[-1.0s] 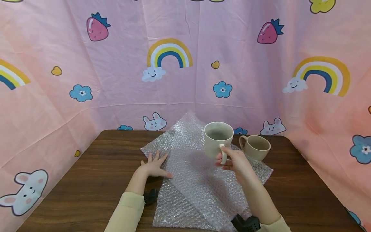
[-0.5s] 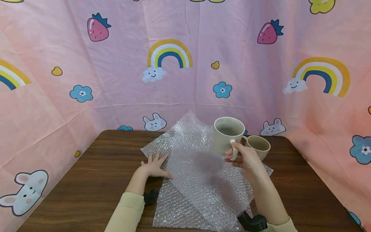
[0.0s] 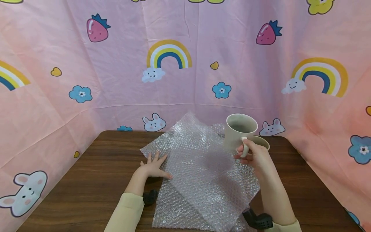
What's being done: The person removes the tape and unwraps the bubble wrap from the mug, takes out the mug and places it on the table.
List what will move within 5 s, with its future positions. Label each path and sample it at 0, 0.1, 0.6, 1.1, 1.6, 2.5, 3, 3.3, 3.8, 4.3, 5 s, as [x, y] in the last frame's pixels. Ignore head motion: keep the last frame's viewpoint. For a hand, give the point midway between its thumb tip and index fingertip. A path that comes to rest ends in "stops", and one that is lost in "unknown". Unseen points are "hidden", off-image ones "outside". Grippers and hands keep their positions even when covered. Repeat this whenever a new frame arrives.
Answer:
large cream mug: [240, 132] [244, 131] [259, 130] [277, 131] [289, 135] [292, 143] [290, 145] [288, 147] [285, 150] stops
right hand: [236, 145] [239, 144] [253, 141] [268, 139] [279, 140] [283, 146] [283, 148] [281, 150] [279, 154] [278, 156] [277, 158]

